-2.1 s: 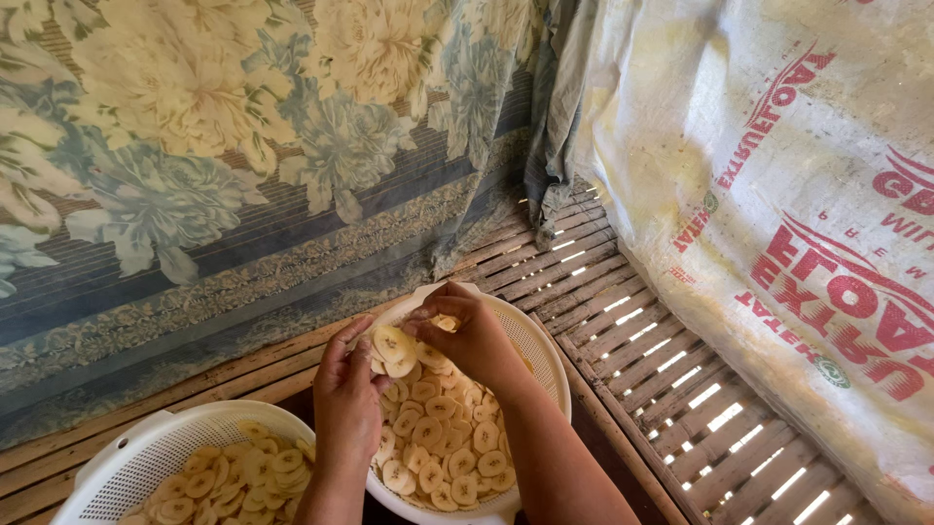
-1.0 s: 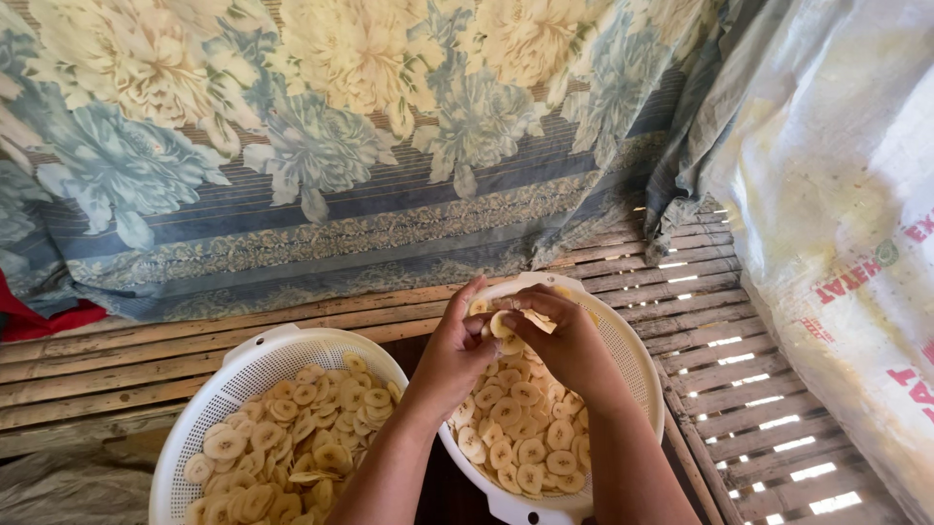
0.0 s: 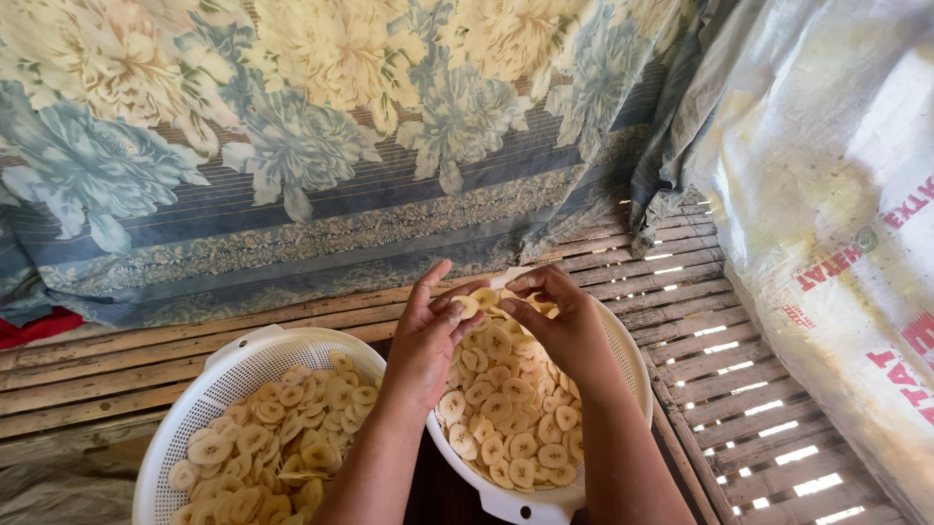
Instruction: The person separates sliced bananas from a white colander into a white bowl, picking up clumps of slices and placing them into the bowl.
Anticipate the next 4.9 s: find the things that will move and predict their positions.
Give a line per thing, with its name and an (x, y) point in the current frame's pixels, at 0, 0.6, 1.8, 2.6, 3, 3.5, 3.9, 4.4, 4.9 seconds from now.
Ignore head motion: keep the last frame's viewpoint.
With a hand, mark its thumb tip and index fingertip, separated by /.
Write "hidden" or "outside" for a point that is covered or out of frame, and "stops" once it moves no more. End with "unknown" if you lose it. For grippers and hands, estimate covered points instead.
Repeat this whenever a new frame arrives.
clump of banana slices: hidden hidden hidden (381, 373) (460, 328) (456, 317) (460, 314) (472, 319) (461, 314)
left hand: (460, 302)/(451, 265) (462, 300)/(451, 255) (350, 461)/(377, 400) (381, 372)/(395, 354) (445, 313)/(461, 306) (435, 320)/(456, 298) (455, 335)/(458, 292) (473, 335)/(474, 299) (446, 319)/(459, 301)
right hand: (509, 306)/(516, 293) (510, 299)/(510, 301) (504, 310)/(503, 314) (460, 350)/(453, 326) (500, 308)/(493, 308) (476, 327)/(472, 316) (476, 332)/(484, 307) (489, 318)/(484, 308) (490, 319)/(495, 310)

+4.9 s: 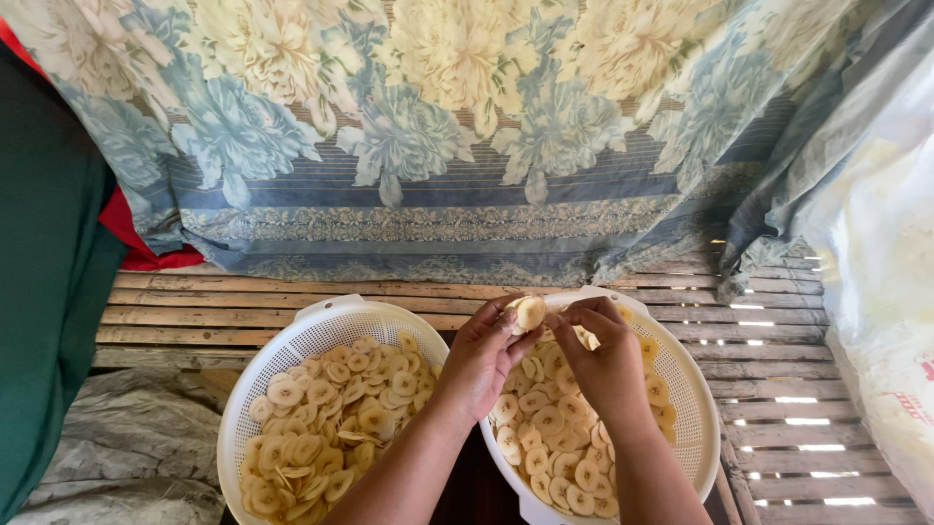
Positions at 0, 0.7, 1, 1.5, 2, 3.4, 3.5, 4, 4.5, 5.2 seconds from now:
clump of banana slices: (527, 314) (532, 317) (517, 309) (536, 317) (522, 325) (528, 320) (536, 321) (534, 337) (523, 362) hidden
left hand: (512, 314)/(527, 301) (524, 321)/(533, 306) (512, 312)/(522, 302) (525, 325)/(536, 315) (507, 326)/(515, 319) (518, 328)/(524, 312) (523, 332)/(530, 314) (520, 332)/(527, 333) (510, 358)/(516, 352) (447, 468)/(429, 457)
right hand: (555, 323)/(561, 316) (555, 317)/(552, 322) (566, 312)/(564, 317) (551, 322)/(553, 314) (546, 334)/(556, 339) (557, 337)/(556, 342) (558, 331)/(552, 342) (551, 360)/(542, 350) (533, 361)/(526, 346) (551, 348)/(543, 338)

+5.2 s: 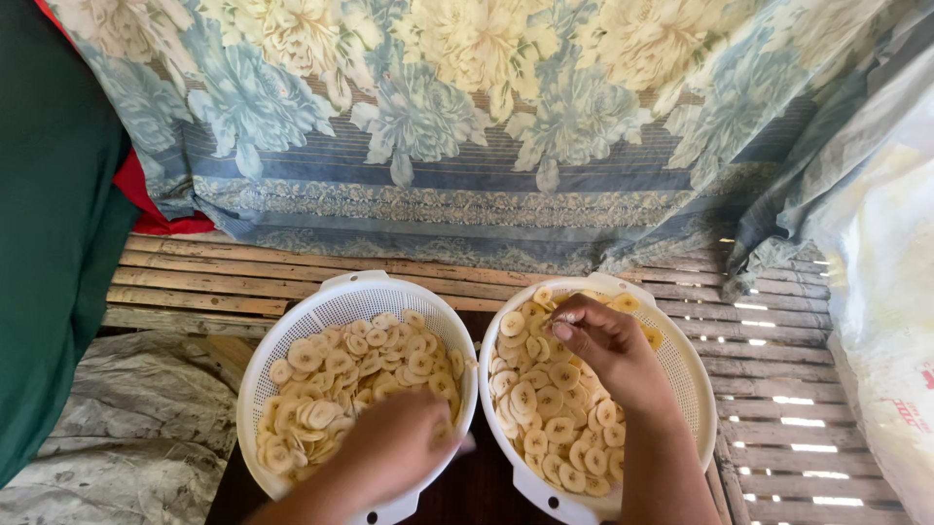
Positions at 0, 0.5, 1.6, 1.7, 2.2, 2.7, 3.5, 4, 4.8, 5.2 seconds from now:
clump of banana slices: hidden (393, 404) (501, 298) (511, 302) (509, 302) (511, 303) (511, 295) (507, 302) (516, 298) (524, 300)
left hand: (447, 442)/(429, 432) (374, 421)/(400, 402) (499, 308)/(505, 278) (512, 316)/(514, 283) (514, 315)/(517, 289) (480, 296)/(507, 278) (505, 306)/(508, 276) (505, 302)/(513, 288) (483, 288)/(519, 286) (501, 303)/(524, 287)
right hand: (557, 331)/(550, 322) (552, 330)/(543, 324) (555, 317)/(545, 313) (541, 320)/(543, 308) (551, 314)/(550, 304) (518, 342)/(522, 291) (528, 333)/(533, 302) (540, 317)/(537, 302) (535, 330)/(536, 307) (552, 313)/(546, 307)

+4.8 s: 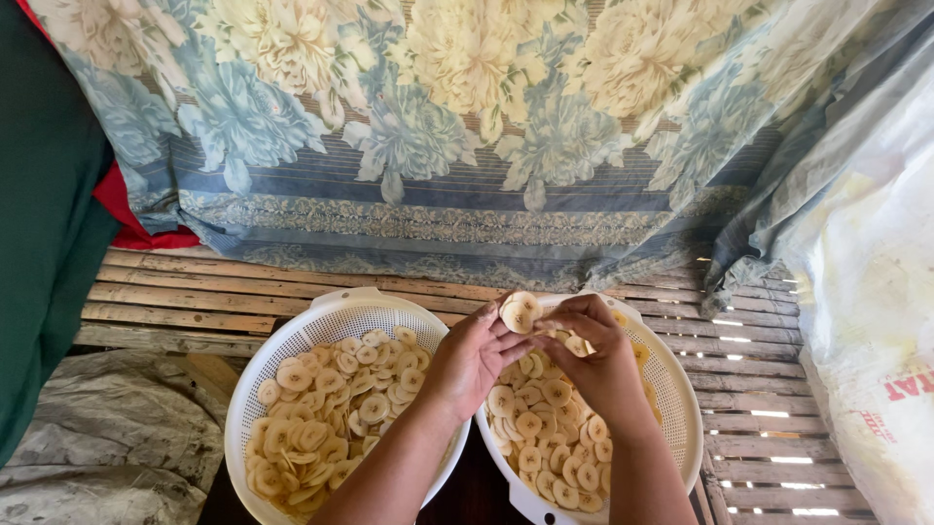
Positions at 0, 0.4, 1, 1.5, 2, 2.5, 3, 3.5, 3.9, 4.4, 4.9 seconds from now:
clump of banana slices: (521, 312) (528, 314) (537, 316) (506, 302) (536, 326) (532, 328) hidden hidden hidden hidden hidden
clump of banana slices: hidden hidden hidden hidden hidden hidden hidden hidden hidden (332, 381) (491, 336)
left hand: (489, 302)/(522, 300) (506, 317)/(527, 302) (531, 340)/(538, 321) (495, 304)/(496, 296) (536, 346)/(539, 327) (534, 343)/(517, 296) (372, 389)/(400, 388) (296, 412)/(327, 409) (297, 471)/(326, 401) (332, 406)/(348, 383) (486, 321)/(498, 317)
right hand: (541, 343)/(541, 320) (556, 326)/(550, 321) (530, 331)/(546, 307) (569, 327)/(552, 326) (553, 325)/(554, 320) (548, 339)/(543, 326) (591, 340)/(589, 333) (560, 333)/(555, 331) (548, 343)/(541, 334) (542, 345)/(535, 333) (502, 359)/(501, 325)

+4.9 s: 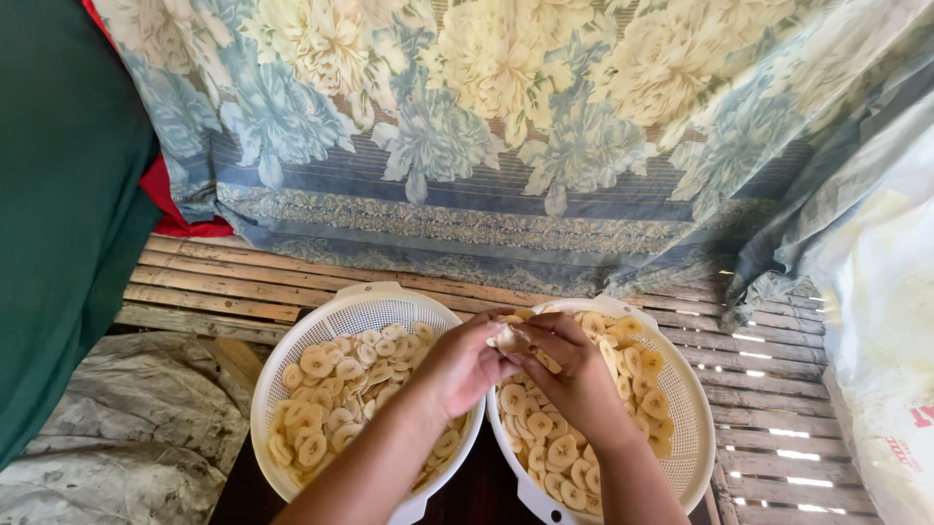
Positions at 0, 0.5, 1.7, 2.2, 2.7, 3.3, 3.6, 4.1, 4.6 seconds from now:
clump of banana slices: (508, 337) (526, 333) (519, 330) (516, 318) (521, 318) (525, 323) (527, 325) (519, 318) (527, 327)
left hand: (504, 322)/(516, 320) (513, 326)/(522, 309) (504, 323)/(519, 307) (496, 313)/(518, 300) (509, 321)/(520, 297) (511, 324)/(527, 301) (511, 323)/(528, 301) (504, 323)/(517, 290) (486, 307)/(536, 298)
right hand: (517, 360)/(518, 327) (523, 353)/(529, 318) (524, 366)/(528, 321) (566, 338)/(557, 322) (535, 352)/(529, 330) (535, 360)/(526, 332) (535, 358)/(525, 338) (527, 368)/(524, 343) (525, 363)/(528, 332)

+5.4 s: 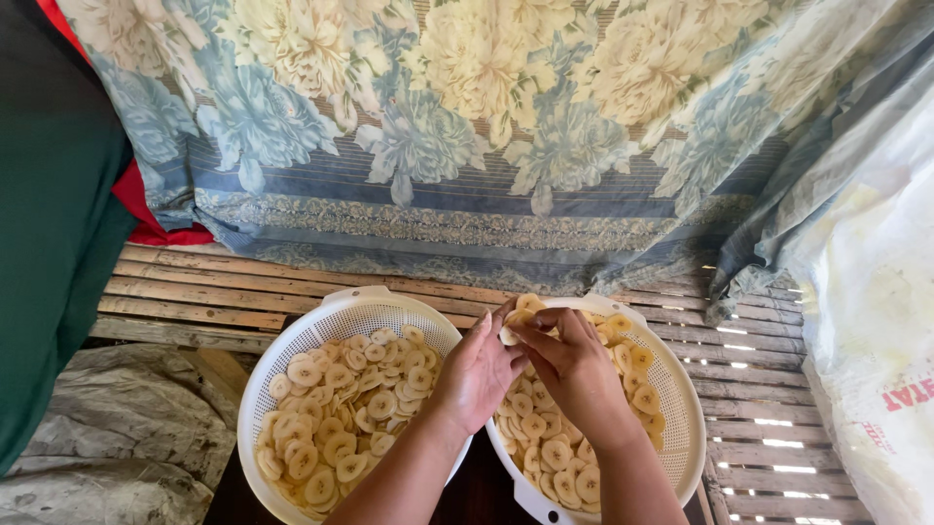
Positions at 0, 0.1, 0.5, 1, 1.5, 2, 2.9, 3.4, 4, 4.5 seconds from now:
clump of banana slices: (520, 319) (522, 320) (516, 313) (519, 313) (525, 311) (527, 317) (523, 321) (537, 326) (546, 334) (536, 335)
left hand: (483, 311)/(523, 297) (489, 312)/(526, 300) (493, 316)/(514, 298) (495, 319)/(511, 299) (512, 329)/(522, 300) (516, 331)/(524, 302) (522, 333)/(521, 311) (535, 342)/(537, 321) (534, 341)/(539, 326) (528, 338)/(532, 318)
right hand: (530, 353)/(519, 326) (529, 353)/(522, 325) (556, 332)/(557, 326) (554, 330)/(545, 309) (532, 343)/(530, 313) (583, 318)/(584, 309) (579, 324)/(580, 315) (557, 332)/(551, 318) (572, 331)/(564, 325) (568, 330)/(565, 327)

